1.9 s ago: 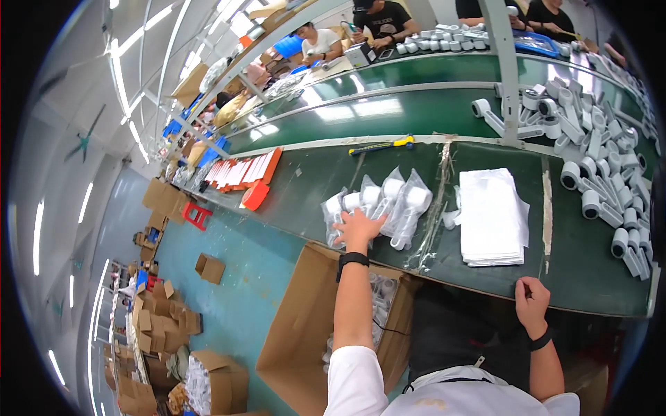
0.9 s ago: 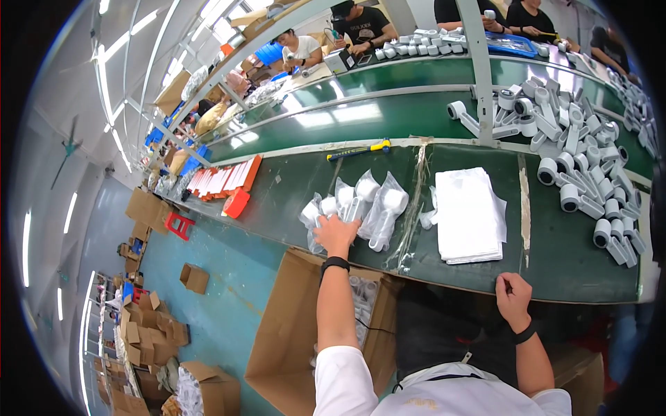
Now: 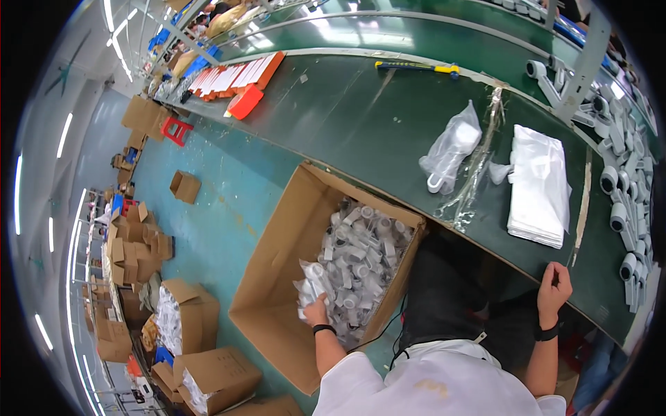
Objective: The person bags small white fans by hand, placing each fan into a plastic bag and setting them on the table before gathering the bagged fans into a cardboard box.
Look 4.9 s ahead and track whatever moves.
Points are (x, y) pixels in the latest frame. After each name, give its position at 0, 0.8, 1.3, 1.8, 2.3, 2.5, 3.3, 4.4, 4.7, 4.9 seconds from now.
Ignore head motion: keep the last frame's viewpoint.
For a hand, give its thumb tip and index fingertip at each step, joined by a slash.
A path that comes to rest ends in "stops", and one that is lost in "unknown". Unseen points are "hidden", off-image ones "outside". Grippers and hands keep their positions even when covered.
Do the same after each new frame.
bagged white fan: (452, 149) (452, 149) (452, 149) (395, 121) (398, 131) stops
small white handheld fan: (631, 275) (631, 275) (631, 275) (631, 275) (631, 275) (622, 272) (598, 237) (604, 241) (592, 242) (588, 245)
clear plastic bag: hidden hidden hidden hidden hidden hidden (563, 223) (556, 226) (556, 275) (552, 281)
left hand: (326, 294)/(315, 303) (304, 288)/(300, 292) (433, 160)/(411, 130) (391, 153)/(376, 138) (435, 183)/(424, 167) (522, 216)/(531, 197) (552, 249)/(555, 245) (523, 207)/(531, 178) (555, 242)/(560, 239) (558, 253)/(559, 246)
right hand: (552, 265)/(552, 264) (560, 262)/(560, 262) (543, 267)/(544, 269) (538, 267)/(540, 269) (619, 288)/(626, 282) (621, 295)/(629, 284) (577, 258)/(580, 244) (578, 263)/(582, 249) (571, 267)/(578, 246) (568, 270)/(576, 247)

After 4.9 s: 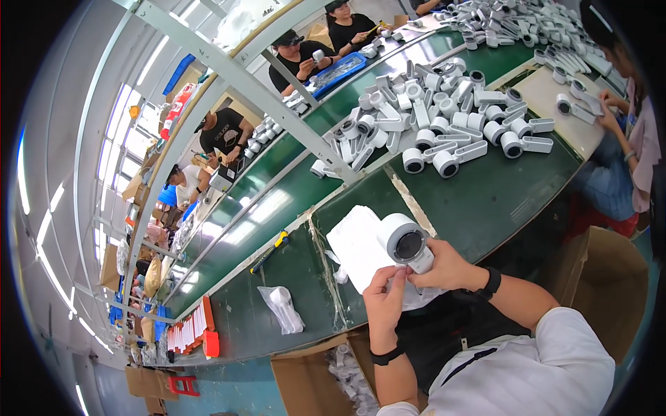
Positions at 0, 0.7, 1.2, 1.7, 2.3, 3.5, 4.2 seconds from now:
small white handheld fan: (409, 245) (421, 225) (430, 236) (436, 296) (427, 253) (381, 257) (264, 345)
clear plastic bag: (416, 291) (404, 280) (407, 278) (417, 275) (410, 274) (393, 266) (267, 347)
left hand: (404, 273)/(401, 269) (377, 275)/(378, 272) (377, 270)/(382, 274) (398, 267)/(397, 272) (403, 273)/(398, 274) (389, 293)/(387, 280) (270, 348)/(266, 355)
right hand: (408, 279)/(405, 257) (412, 261)/(414, 247) (428, 266)/(429, 242) (459, 295)/(433, 250) (446, 265)/(434, 239) (422, 252)/(417, 244) (428, 267)/(429, 268)

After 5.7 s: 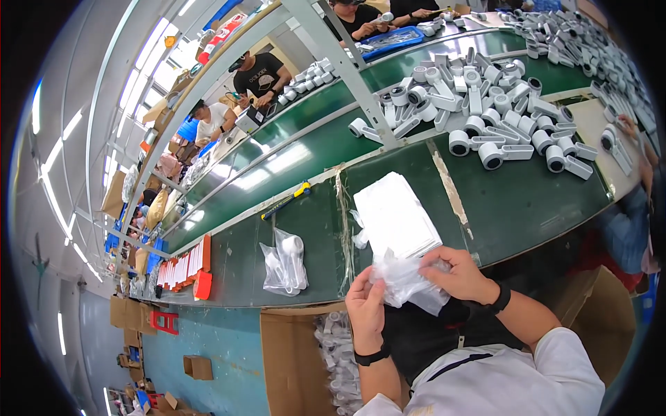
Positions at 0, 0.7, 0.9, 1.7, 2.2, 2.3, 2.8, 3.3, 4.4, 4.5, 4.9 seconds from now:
small white handheld fan: (499, 155) (499, 155) (499, 155) (499, 155) (499, 155) (499, 155) (495, 161) (473, 272) (460, 271) (460, 271) (456, 249)
clear plastic bag: (406, 281) (418, 276) (424, 286) (442, 266) (431, 265) (433, 267) (434, 256) (451, 252) (448, 249) (448, 250) (448, 260)
left hand: (380, 282)/(372, 265) (364, 278)/(376, 272) (372, 286)/(396, 269) (412, 266)/(415, 263) (397, 267)/(401, 261) (397, 266)/(405, 259) (420, 263)/(405, 249) (443, 266)/(432, 239) (433, 262)/(432, 256) stops
right hand: (424, 274)/(422, 265) (442, 245)/(436, 240) (440, 251)/(432, 246) (456, 249)/(452, 248) (485, 212)/(486, 207) (507, 180)/(512, 165) (504, 176)/(505, 163) (486, 277)/(471, 225) (474, 275)/(458, 241) (473, 276)/(457, 241) (462, 265)/(457, 231)

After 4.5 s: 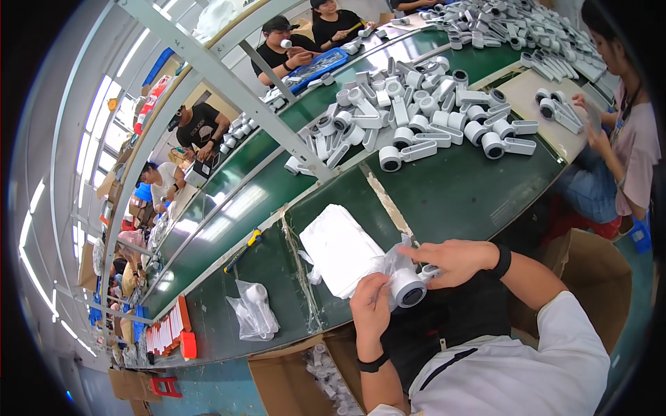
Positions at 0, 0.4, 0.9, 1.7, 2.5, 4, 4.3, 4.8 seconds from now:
small white handheld fan: (414, 285) (406, 265) (407, 252) (360, 276) (241, 348) (240, 321) stops
clear plastic bag: (395, 268) (398, 278) (408, 261) (367, 277) (245, 350) (240, 323) stops
clear plastic bag: hidden hidden hidden hidden hidden (362, 305) (370, 307) (353, 320)
left hand: (386, 283)/(385, 277) (386, 281)/(384, 274) (422, 300)/(418, 285) (385, 290)/(380, 273) (248, 347)/(246, 351) (348, 317)/(338, 302) (349, 322)/(344, 315) (329, 340)/(319, 326)
right hand: (430, 285)/(406, 257) (416, 278)/(403, 247) (410, 261)/(410, 234) (404, 256)/(396, 248) (402, 276)/(399, 273) (390, 272)/(388, 265) (400, 269)/(397, 258) (519, 158)/(521, 140)

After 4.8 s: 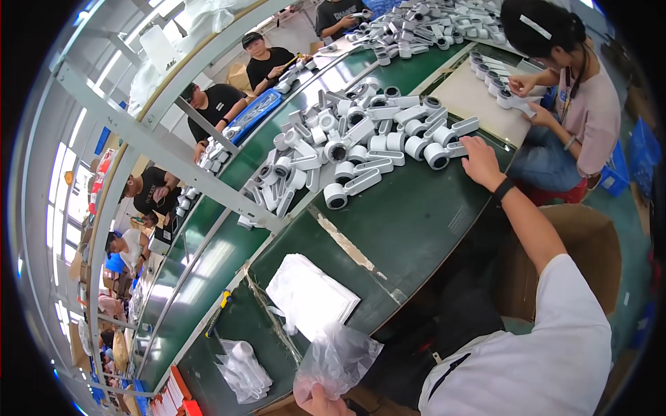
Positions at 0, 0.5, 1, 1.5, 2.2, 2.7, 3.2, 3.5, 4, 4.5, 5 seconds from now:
small white handheld fan: (444, 154) (412, 214) (352, 289) (355, 291) (385, 326) (366, 301) (356, 316) (305, 349) (232, 409) (231, 388) (231, 389)
clear plastic bag: (336, 361) (312, 366) (344, 330) (344, 321) (351, 308) (355, 303) (356, 314) (316, 346) (235, 410) (232, 389) (232, 390)
left hand: (318, 385)/(306, 373) (316, 373)/(310, 377) (349, 335)/(342, 332) (334, 335)/(324, 332) (352, 321)/(349, 317) (381, 323)/(378, 318) (380, 326)/(363, 310) (341, 353)/(335, 338) (248, 411)/(245, 415) (248, 383)/(241, 385) (331, 312)/(322, 312)
right hand: (464, 160)/(462, 141) (422, 236)/(415, 217) (362, 316)/(357, 302) (368, 309)/(363, 289) (405, 326)/(381, 295) (381, 306)/(370, 277) (369, 322)/(358, 298) (367, 315)/(360, 312) (371, 312)/(372, 310) (370, 317)/(371, 315) (362, 198)/(354, 178)

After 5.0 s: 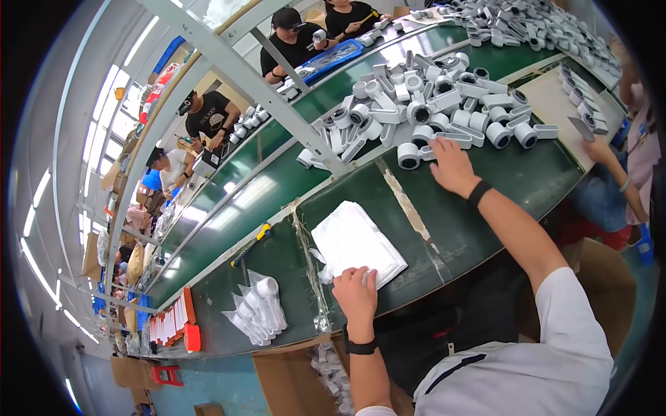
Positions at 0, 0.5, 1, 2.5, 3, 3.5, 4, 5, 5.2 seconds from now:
small white handheld fan: (417, 155) (412, 162) (417, 240) (420, 269) (416, 254) (337, 310) (235, 343) (236, 335) (235, 333)
clear plastic bag: (357, 245) (356, 249) (366, 259) (400, 256) (421, 262) (347, 309) (234, 344) (234, 336) (234, 334)
left hand: (372, 272)/(363, 270) (364, 269)/(361, 268) (382, 276)/(380, 275) (412, 277)/(409, 277) (412, 291)/(404, 277) (354, 326)/(348, 313) (246, 348)/(240, 354) (276, 312)/(250, 324) (274, 312)/(250, 324)
right hand: (434, 167)/(431, 144) (433, 171)/(433, 161) (420, 274)/(422, 253) (435, 287)/(429, 255) (425, 273)/(421, 252) (405, 296)/(402, 293) (411, 291)/(410, 287) stops

